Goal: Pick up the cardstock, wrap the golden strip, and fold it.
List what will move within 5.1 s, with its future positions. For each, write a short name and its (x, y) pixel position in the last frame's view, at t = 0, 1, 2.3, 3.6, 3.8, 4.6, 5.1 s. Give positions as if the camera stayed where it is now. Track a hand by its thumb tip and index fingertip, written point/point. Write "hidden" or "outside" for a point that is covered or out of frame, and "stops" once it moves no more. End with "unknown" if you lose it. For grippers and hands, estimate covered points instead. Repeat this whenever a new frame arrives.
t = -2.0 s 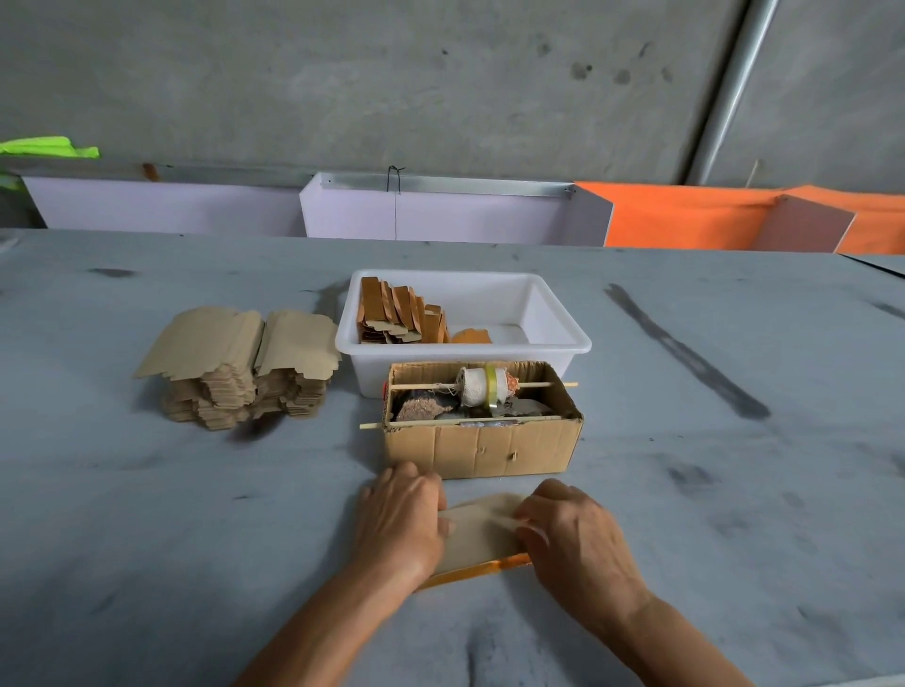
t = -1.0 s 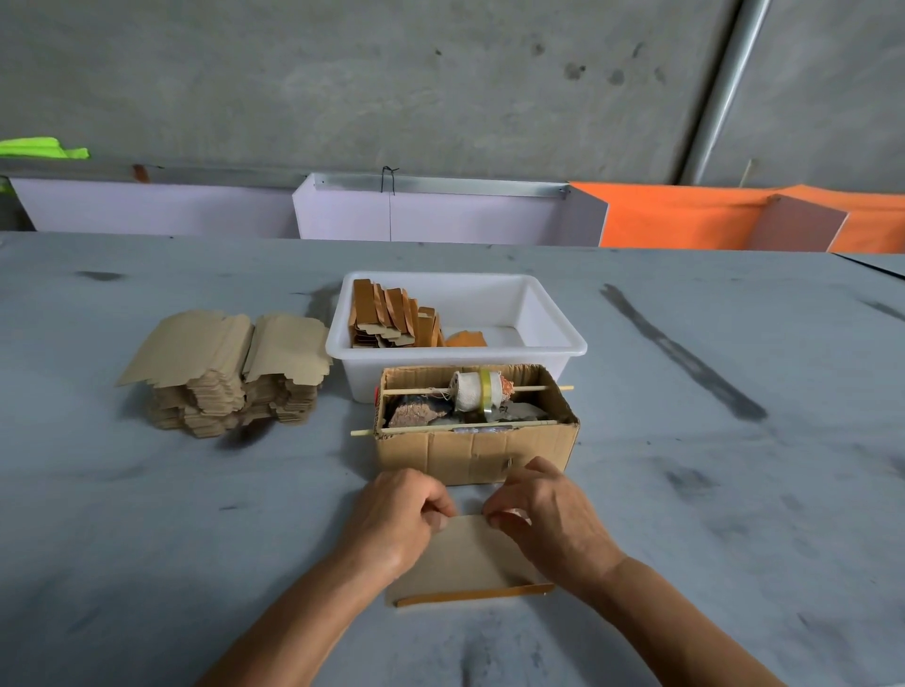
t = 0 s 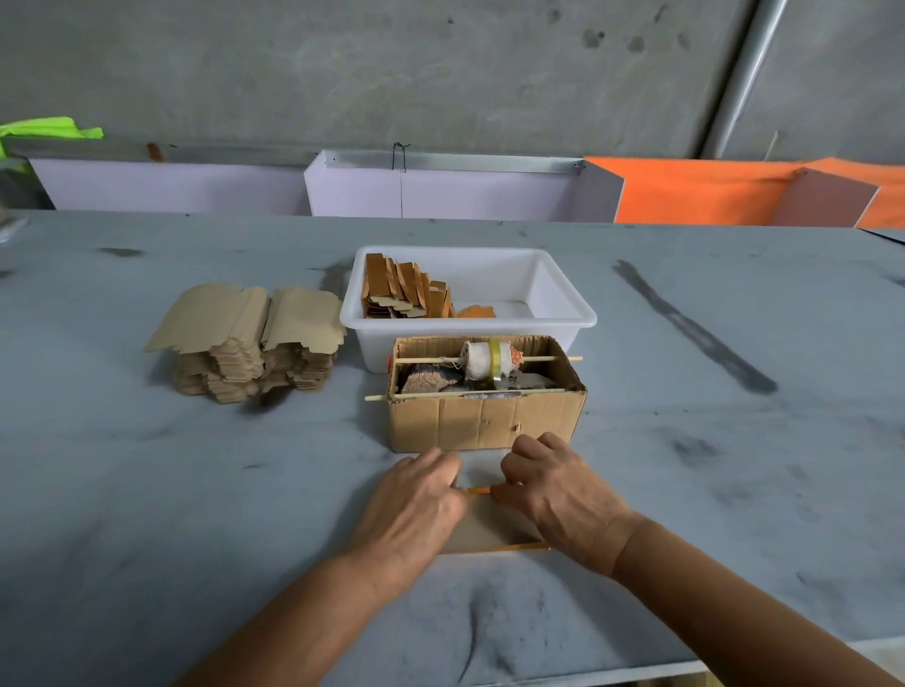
gold foil cardstock box blank: (481, 520) (482, 522) (482, 484) (482, 438) (478, 435) (481, 435) (478, 451)
left hand: (432, 582)/(431, 551) (404, 517)/(457, 478) (452, 486)/(450, 454) (452, 425)/(446, 446) (446, 426)/(442, 447) (449, 452)/(449, 451) (457, 465)/(448, 452)
right hand: (517, 509)/(523, 522) (541, 493)/(490, 479) (535, 463)/(523, 454) (528, 441)/(516, 454) (524, 445)/(515, 457) (517, 467)/(521, 472) (511, 474)/(533, 456)

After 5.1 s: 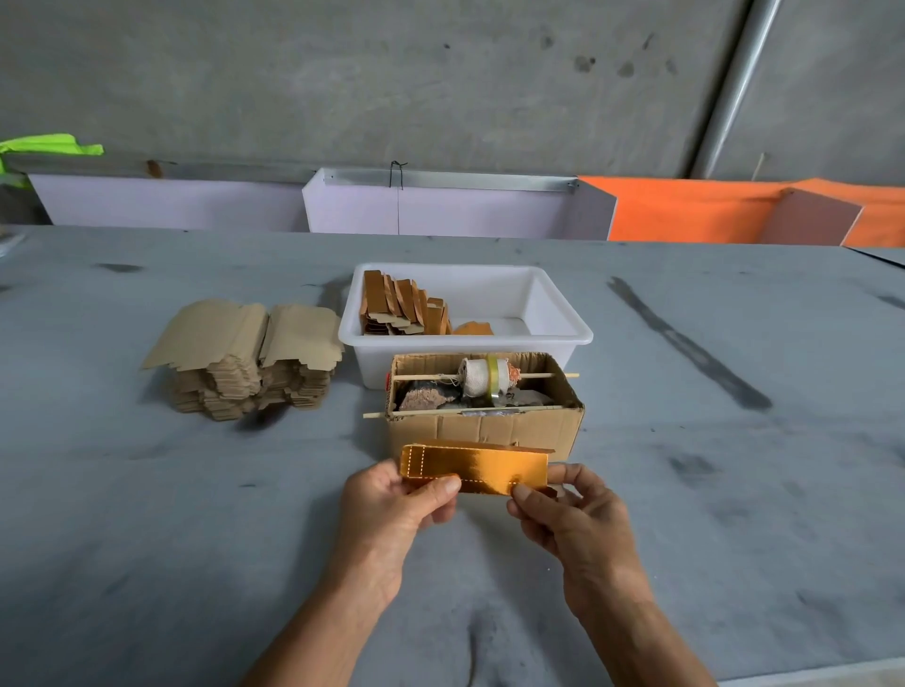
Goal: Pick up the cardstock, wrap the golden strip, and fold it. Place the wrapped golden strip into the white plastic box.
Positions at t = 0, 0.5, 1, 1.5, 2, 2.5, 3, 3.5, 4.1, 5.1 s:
gold foil cardstock box blank: (477, 469) (478, 464) (480, 470) (486, 465) (484, 465) (503, 459) (480, 488) (489, 500) (490, 495) (476, 481)
left hand: (455, 483)/(446, 470) (454, 473)/(440, 463) (465, 481)/(449, 464) (457, 475)/(455, 465) (467, 478)/(459, 473) (490, 494)/(472, 460) (459, 490)/(447, 443) (481, 487)/(461, 445) (459, 490)/(457, 469) (477, 494)/(467, 488)
right hand: (510, 492)/(531, 474) (500, 490)/(519, 463) (493, 495)/(504, 478) (492, 483)/(509, 470) (520, 480)/(522, 487) (543, 483)/(560, 478) (520, 531)/(525, 480) (527, 514)/(530, 506) (509, 517)/(518, 505) (496, 501)/(526, 464)

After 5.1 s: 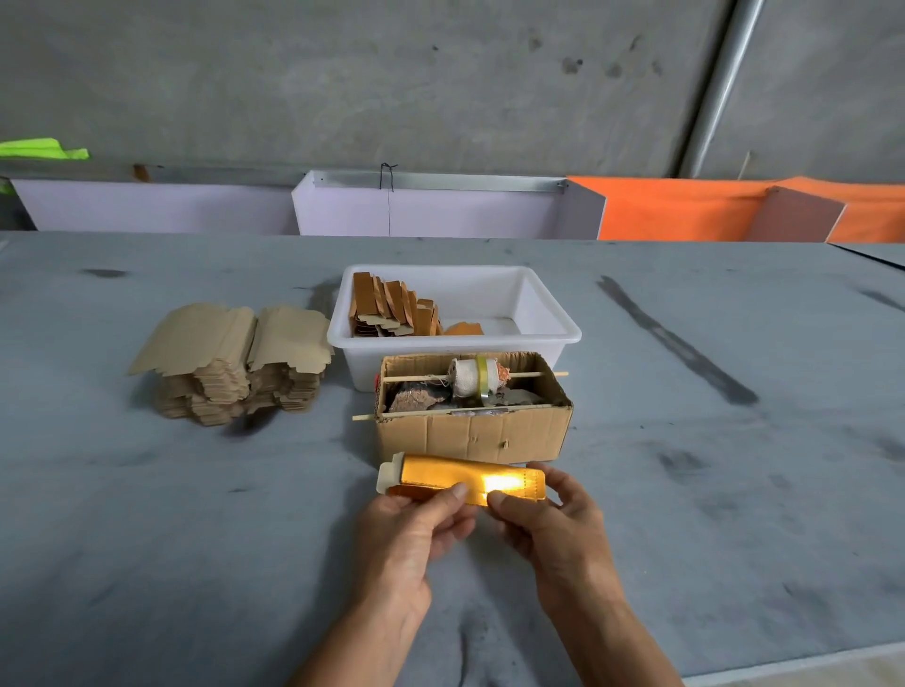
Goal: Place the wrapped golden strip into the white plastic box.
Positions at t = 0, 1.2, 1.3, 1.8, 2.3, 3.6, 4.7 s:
gold foil cardstock box blank: (467, 480) (460, 450) (457, 447) (453, 439) (453, 439) (456, 442) (460, 444)
left hand: (467, 493)/(457, 488) (451, 453)/(445, 458) (448, 450)/(444, 457) (446, 444)/(440, 446) (445, 445)/(437, 442) (447, 446)/(444, 442) (452, 447)/(446, 439)
right hand: (486, 500)/(516, 463) (508, 372)/(510, 375) (498, 375)/(513, 374) (488, 400)/(501, 380) (488, 405)/(496, 388) (505, 396)/(516, 387) (491, 406)/(499, 394)

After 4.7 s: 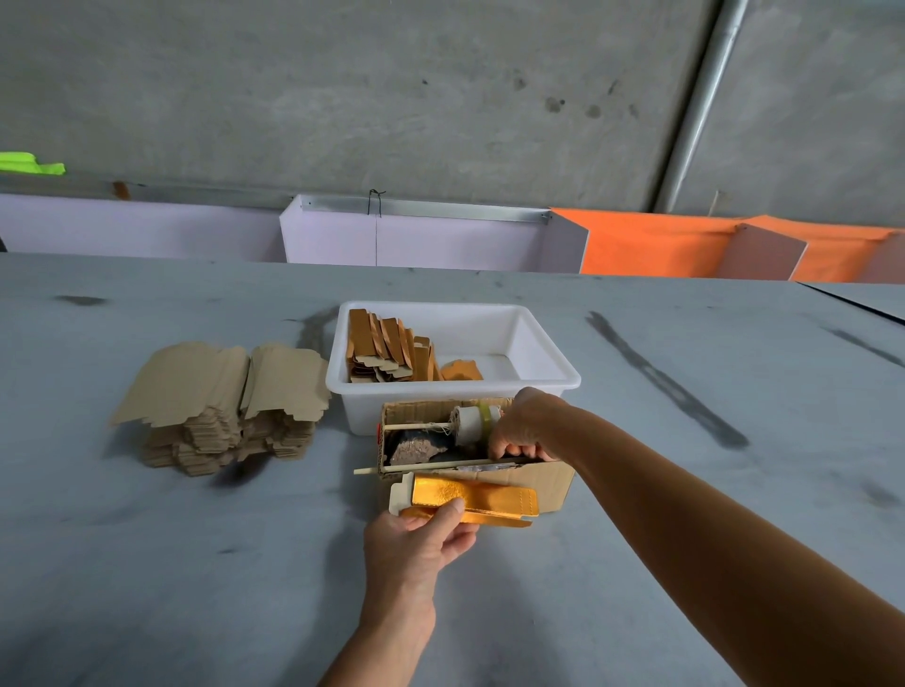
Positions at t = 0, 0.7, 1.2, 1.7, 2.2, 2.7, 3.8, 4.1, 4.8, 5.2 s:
left hand: (458, 504)/(453, 496) (459, 504)/(457, 504) (461, 500)/(457, 499) (465, 500)/(463, 496) (463, 497)/(462, 498) (463, 500)/(458, 495) (463, 506)/(453, 507) (461, 506)/(451, 509) (462, 509)/(464, 513) (464, 509)/(466, 505)
right hand: (495, 456)/(504, 444) (495, 448)/(504, 443) (499, 451)/(504, 444) (508, 456)/(509, 446) (511, 450)/(512, 437) (514, 461)/(514, 449) (499, 481)/(526, 462) (499, 484)/(528, 465) (510, 503)/(513, 506) (497, 514)/(505, 515)

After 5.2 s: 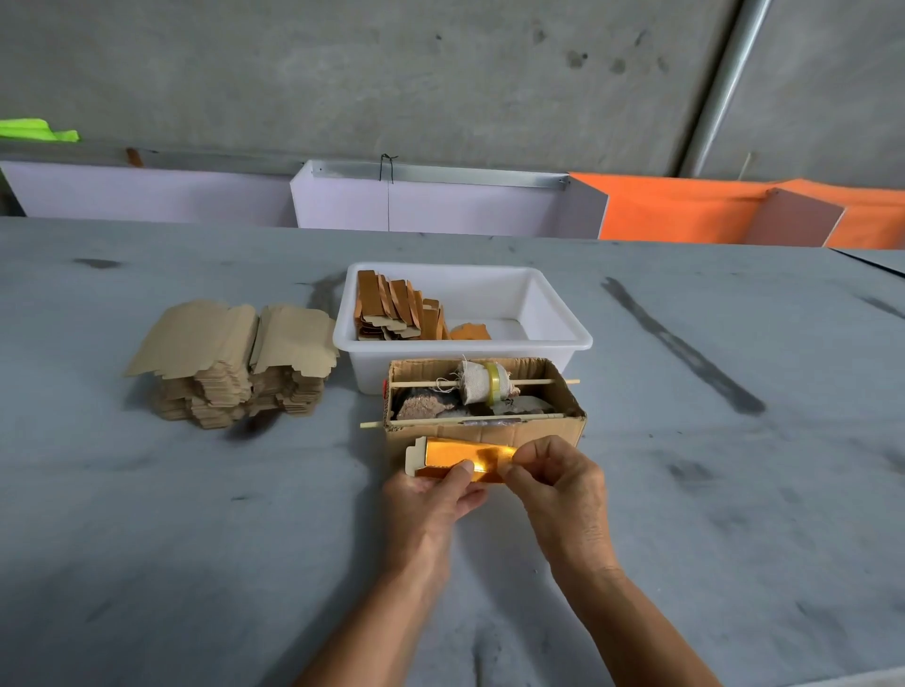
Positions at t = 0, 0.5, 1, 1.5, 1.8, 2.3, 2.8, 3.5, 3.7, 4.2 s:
left hand: (469, 465)/(471, 460) (469, 468)/(473, 465) (472, 467)/(478, 469) (473, 469)/(478, 469) (475, 469)/(480, 472) (473, 471)/(473, 472) (482, 469)/(469, 461) (481, 450)/(444, 439) (480, 448)/(443, 442) (489, 456)/(456, 465)
right hand: (501, 469)/(510, 469) (479, 489)/(484, 484) (479, 490)/(483, 474) (479, 488)/(484, 470) (478, 490)/(482, 470) (484, 487)/(479, 460) (481, 485)/(471, 459) (489, 479)/(538, 401) (490, 477)/(549, 407) (487, 474)/(553, 422)

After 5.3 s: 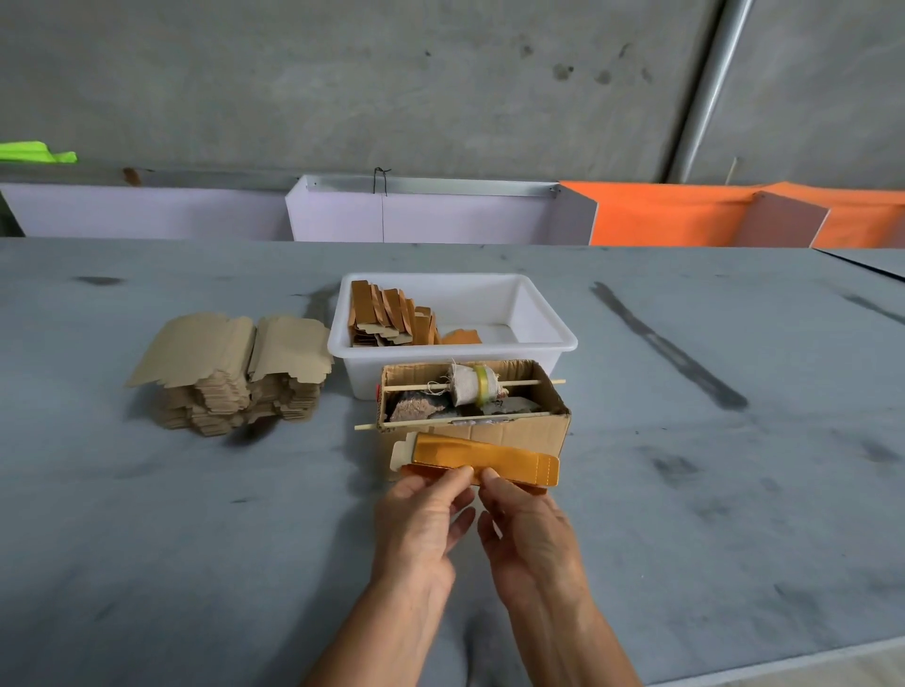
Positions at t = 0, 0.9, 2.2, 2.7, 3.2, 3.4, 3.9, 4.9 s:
gold foil cardstock box blank: (477, 462) (464, 472) (427, 365) (395, 299) (378, 290) (372, 292) stops
left hand: (473, 471)/(463, 468) (457, 483)/(449, 467) (428, 386)/(421, 382) (387, 305)/(377, 299) (370, 295)/(371, 292) (359, 303)/(371, 307) (366, 312)/(367, 325) (369, 317)/(377, 312)
right hand: (474, 478)/(490, 472) (450, 499)/(477, 493) (440, 376)/(438, 377) (408, 303)/(409, 300) (391, 292)/(386, 297) (384, 299)/(378, 302) (379, 311)/(373, 306) (380, 308)/(360, 304)

